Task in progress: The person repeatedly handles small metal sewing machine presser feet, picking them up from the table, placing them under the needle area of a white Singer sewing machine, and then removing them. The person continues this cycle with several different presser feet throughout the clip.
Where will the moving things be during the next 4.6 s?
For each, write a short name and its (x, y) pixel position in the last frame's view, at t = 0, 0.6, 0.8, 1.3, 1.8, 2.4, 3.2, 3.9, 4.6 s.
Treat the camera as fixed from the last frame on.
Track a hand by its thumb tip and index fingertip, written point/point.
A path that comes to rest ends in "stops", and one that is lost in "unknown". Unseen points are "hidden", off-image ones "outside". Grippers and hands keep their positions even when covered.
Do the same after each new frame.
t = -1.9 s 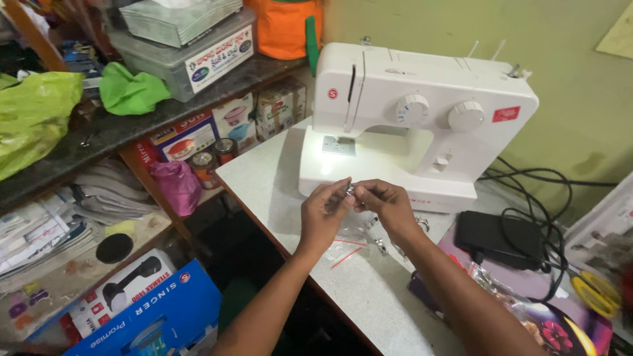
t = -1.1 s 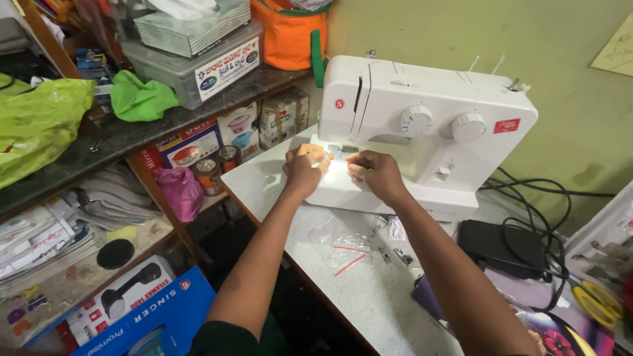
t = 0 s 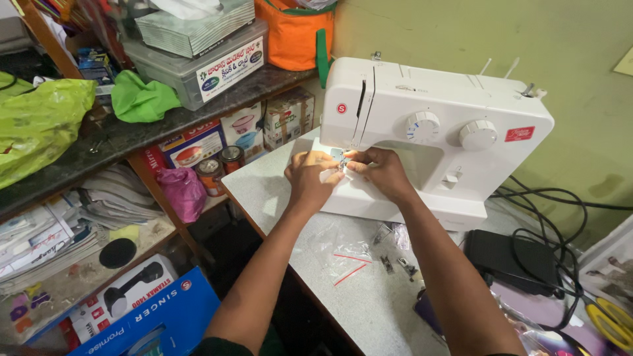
small metal presser foot: (343, 165) (334, 160) (330, 154) (337, 153) stops
left hand: (342, 176)/(338, 168) (335, 170)/(332, 159) (329, 160)/(323, 154) (335, 158)/(328, 151) (336, 157)/(330, 150) (336, 156)/(331, 151) (337, 157)/(331, 152) (337, 157)/(331, 150) (338, 154)/(334, 141)
right hand: (351, 165)/(350, 157) (351, 162)/(354, 162) (366, 154)/(368, 153) (365, 146)/(359, 148) (368, 143)/(361, 143) (355, 154)/(357, 157) (345, 156)/(355, 155) (347, 159)/(350, 153) (350, 153)/(350, 149)

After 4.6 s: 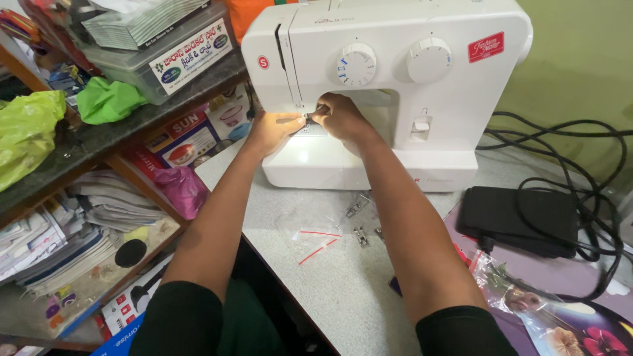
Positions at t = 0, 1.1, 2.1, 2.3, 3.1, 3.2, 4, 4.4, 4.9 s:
left hand: (302, 121)/(299, 109) (300, 123)/(299, 116) (297, 118)/(294, 104) (297, 118)/(293, 104) (297, 114)/(292, 95) (298, 119)/(293, 102) (300, 123)/(294, 111) (301, 122)/(296, 110) (284, 120)/(294, 117)
right hand: (315, 118)/(316, 114) (337, 80)/(326, 98) (334, 84)/(324, 99) (333, 84)/(323, 98) (334, 83)/(324, 99) (334, 84)/(324, 99) (333, 89)/(333, 102) (331, 88)/(331, 100) (335, 87)/(338, 102)

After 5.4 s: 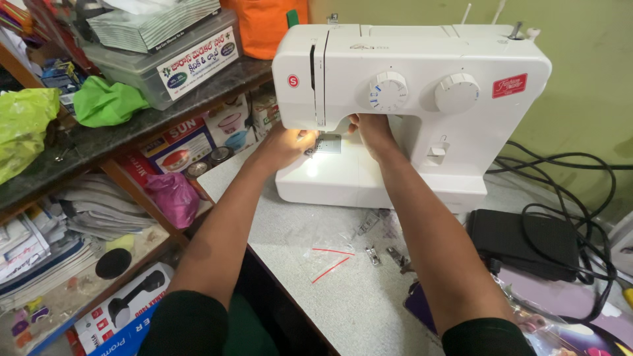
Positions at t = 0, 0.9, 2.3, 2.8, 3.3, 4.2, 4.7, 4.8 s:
small metal presser foot: (310, 151) (310, 151) (310, 151) (310, 151) (304, 146) (295, 137) (317, 149) (317, 149)
left hand: (316, 135)/(311, 138) (314, 133)/(313, 136) (313, 133)/(310, 140) (310, 132)/(308, 135) (303, 155)/(309, 140) (293, 144)/(298, 140) (314, 154)/(313, 144) (314, 155)/(312, 144)

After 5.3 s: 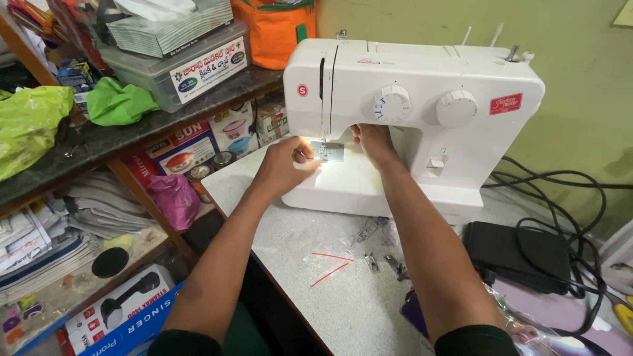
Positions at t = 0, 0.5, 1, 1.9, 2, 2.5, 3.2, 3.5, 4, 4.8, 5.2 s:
small metal presser foot: (322, 159) (330, 166) (301, 150) (319, 150) (317, 151) (321, 151) (320, 144) stops
left hand: (314, 161)/(308, 155) (322, 170)/(333, 159) (298, 156)/(300, 153) (316, 145)/(309, 145) (318, 144)/(310, 143) (315, 143)/(308, 149) (314, 151)/(306, 137) (315, 150)/(305, 143) (312, 147)/(303, 146) (314, 144)/(302, 142) (321, 151)/(310, 145)
right hand: (356, 113)/(361, 131) (357, 115)/(359, 130) (355, 114)/(359, 131) (355, 115)/(358, 133) (355, 114)/(348, 128) (329, 152)/(335, 148) (326, 145)/(334, 140) (329, 146)/(342, 147) (328, 144)/(342, 146) (328, 147)/(335, 145) (327, 145)/(336, 145)

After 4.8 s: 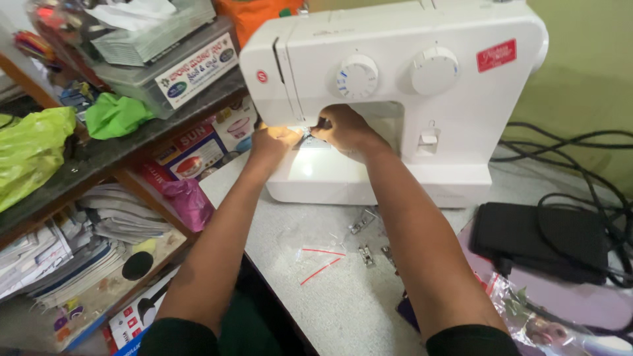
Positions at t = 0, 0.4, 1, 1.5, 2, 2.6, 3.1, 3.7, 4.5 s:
small metal presser foot: (307, 133) (310, 134) (310, 134) (313, 132) (313, 132) (318, 132) (314, 136) (316, 137) (319, 138)
left hand: (302, 133)/(292, 132) (308, 139)/(298, 134) (304, 141)/(297, 138) (305, 131)/(291, 120) (307, 129)/(300, 119) (306, 138)/(307, 136) (299, 141)/(292, 123) (311, 141)/(309, 136) (318, 143)/(307, 125)
right hand: (313, 134)/(322, 131) (312, 132)/(324, 131) (323, 135)/(325, 130) (317, 132)/(324, 128) (317, 133)/(328, 129) (319, 134)/(335, 131) (319, 136)/(329, 124) (315, 140)/(338, 119) (338, 92)/(333, 107)

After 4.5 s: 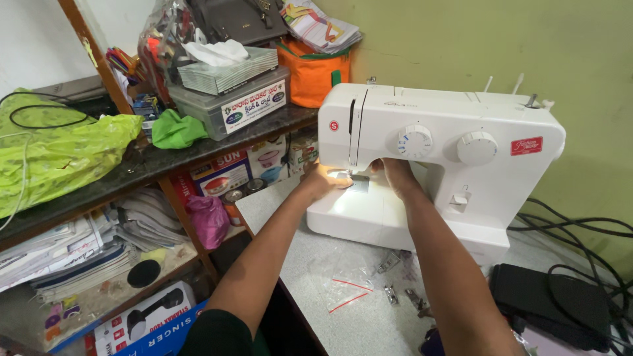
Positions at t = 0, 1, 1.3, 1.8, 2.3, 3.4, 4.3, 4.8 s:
left hand: (353, 185)/(343, 168) (348, 169)/(351, 156) (348, 169)/(351, 158) (348, 169)/(353, 153) (351, 168)/(357, 156) (347, 164)/(350, 156) (354, 165)/(359, 158) (347, 167)/(352, 155)
right hand: (377, 145)/(370, 157) (385, 142)/(385, 163) (385, 141)/(386, 162) (382, 142)/(384, 162) (374, 152)/(374, 166) (386, 143)/(390, 159) (375, 157)/(379, 169) (377, 156)/(380, 169)

